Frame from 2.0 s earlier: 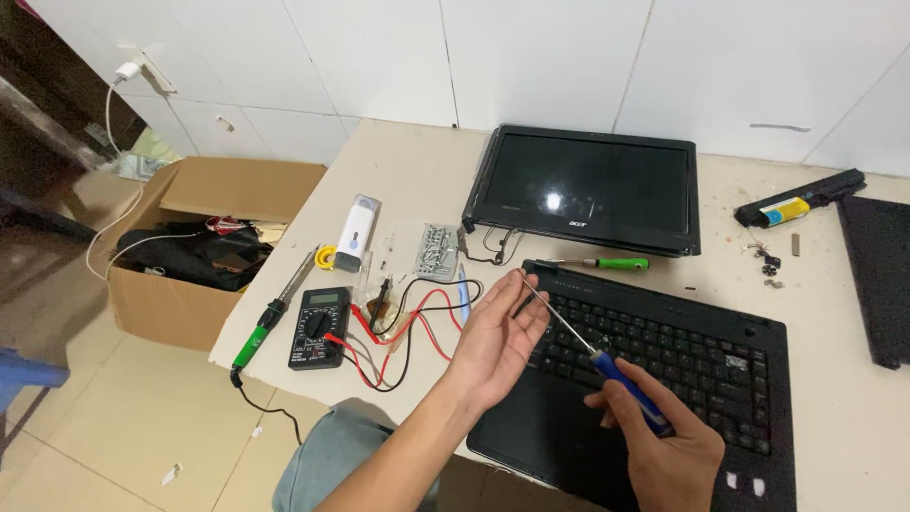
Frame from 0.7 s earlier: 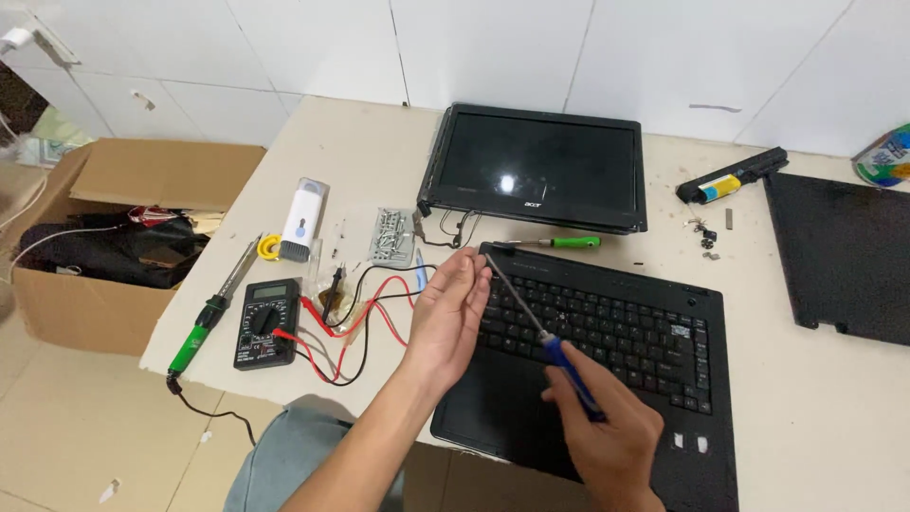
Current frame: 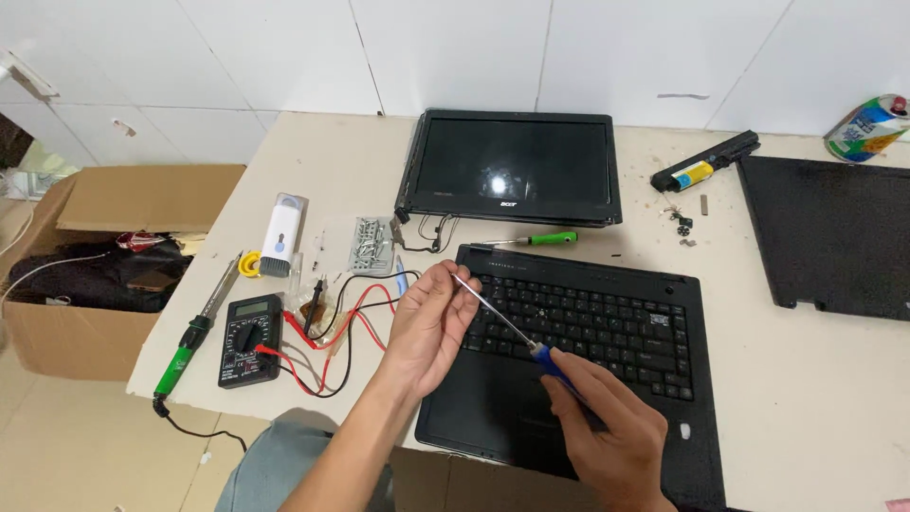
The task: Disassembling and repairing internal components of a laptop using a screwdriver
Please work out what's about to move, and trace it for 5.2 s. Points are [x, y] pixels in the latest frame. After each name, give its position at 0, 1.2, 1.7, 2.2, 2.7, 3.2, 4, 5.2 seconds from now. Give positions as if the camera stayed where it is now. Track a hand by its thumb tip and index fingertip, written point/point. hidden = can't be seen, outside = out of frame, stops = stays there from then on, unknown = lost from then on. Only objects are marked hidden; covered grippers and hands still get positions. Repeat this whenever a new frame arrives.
blue-handled screwdriver: [542, 354] [595, 210] [595, 233] [592, 240] [603, 230] [556, 214] [540, 216] [553, 214]
left hand: [445, 272]/[457, 272] [504, 241]/[501, 222] [494, 222]/[496, 210] [489, 226]/[494, 214] [499, 229]/[496, 206] [493, 239]/[514, 231] [495, 245]/[512, 236] [506, 241]/[512, 238]
right hand: [550, 379]/[555, 357] [609, 205]/[635, 194] [623, 231]/[625, 233] [621, 238]/[621, 241] [634, 230]/[642, 224] [557, 218]/[570, 196] [537, 219]/[540, 198] [549, 219]/[557, 198]

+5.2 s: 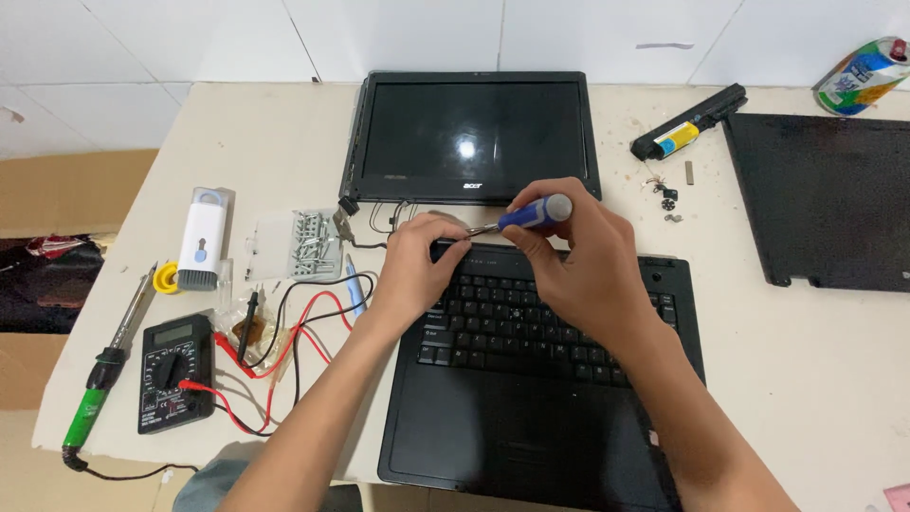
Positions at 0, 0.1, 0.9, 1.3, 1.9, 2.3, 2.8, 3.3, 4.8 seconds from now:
blue-handled screwdriver: [515, 219] [516, 218] [520, 213] [503, 203] [489, 201] [485, 202] [496, 198] [501, 195] [535, 186]
left hand: [464, 240]/[471, 235] [463, 240]/[470, 235] [467, 241]/[474, 238] [458, 241]/[473, 240] [456, 246]/[473, 239] [458, 243]/[478, 239] [456, 242]/[477, 234] [465, 236]/[471, 230] [462, 240]/[466, 216]
right hand: [510, 225]/[518, 199] [512, 224]/[520, 198] [512, 217]/[523, 191] [489, 211]/[500, 184] [469, 214]/[484, 179] [464, 214]/[482, 182] [479, 210]/[493, 178] [486, 204]/[502, 175] [538, 176]/[558, 147]

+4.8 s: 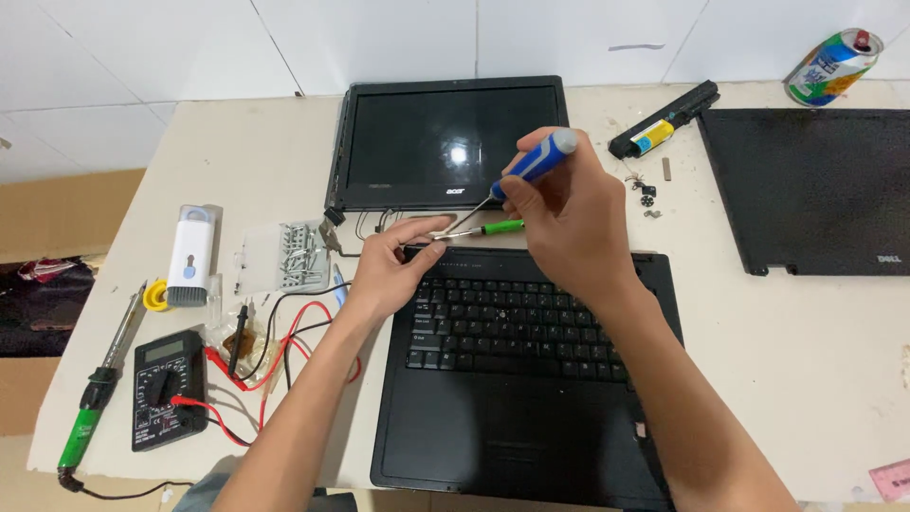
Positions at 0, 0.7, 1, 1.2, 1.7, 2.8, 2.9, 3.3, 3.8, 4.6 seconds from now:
blue-handled screwdriver: [505, 186] [484, 197] [476, 202] [471, 199] [439, 195] [429, 209] [435, 202] [427, 206] [441, 187] [434, 220]
left hand: [445, 242]/[448, 219] [438, 249]/[456, 237] [436, 246]/[458, 239] [439, 245]/[459, 221] [443, 220]/[449, 205] [451, 217]/[441, 215] [442, 212]/[456, 181] [437, 219]/[439, 186] [446, 219]/[446, 201] [458, 233]/[436, 183]
right hand: [508, 176]/[525, 148] [473, 209]/[483, 173] [462, 212]/[471, 177] [451, 216]/[475, 190] [445, 199]/[426, 111] [435, 209]/[432, 204] [463, 188]/[438, 184] [422, 189]/[394, 140] [423, 207]/[421, 149] [428, 167]/[477, 165]

